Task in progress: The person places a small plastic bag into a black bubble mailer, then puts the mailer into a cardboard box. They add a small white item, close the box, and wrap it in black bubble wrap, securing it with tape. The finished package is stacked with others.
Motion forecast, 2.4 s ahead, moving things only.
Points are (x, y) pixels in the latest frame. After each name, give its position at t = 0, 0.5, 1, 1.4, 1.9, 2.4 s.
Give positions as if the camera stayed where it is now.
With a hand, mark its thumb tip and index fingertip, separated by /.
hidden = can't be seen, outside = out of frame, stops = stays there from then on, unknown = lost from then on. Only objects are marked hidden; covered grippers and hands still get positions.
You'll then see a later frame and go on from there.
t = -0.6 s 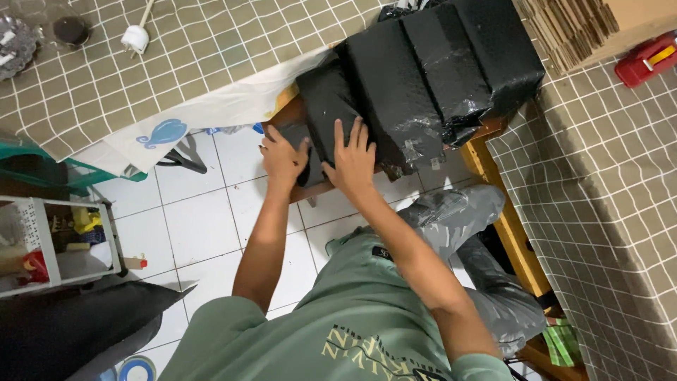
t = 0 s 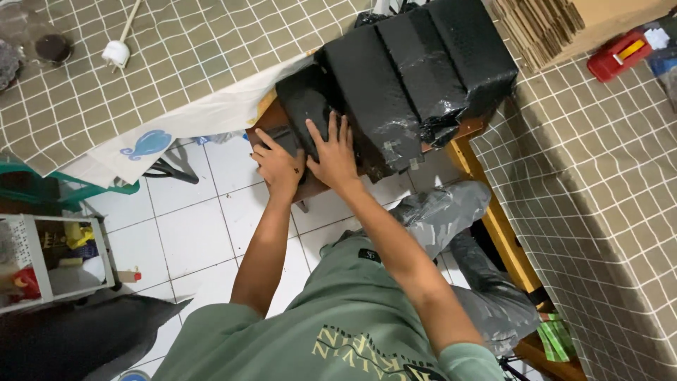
small black wrapped package: (311, 111) (314, 108) (313, 103) (314, 109) (347, 148) (347, 148)
left hand: (299, 152)/(258, 131) (297, 146)/(257, 124) (290, 73)/(291, 64) (293, 79)/(289, 66) (400, 145)/(421, 128) (610, 230)/(642, 225)
right hand: (312, 156)/(309, 119) (311, 157)/(317, 118) (317, 174)/(314, 132) (324, 176)/(317, 140) (507, 252)/(520, 233) outside

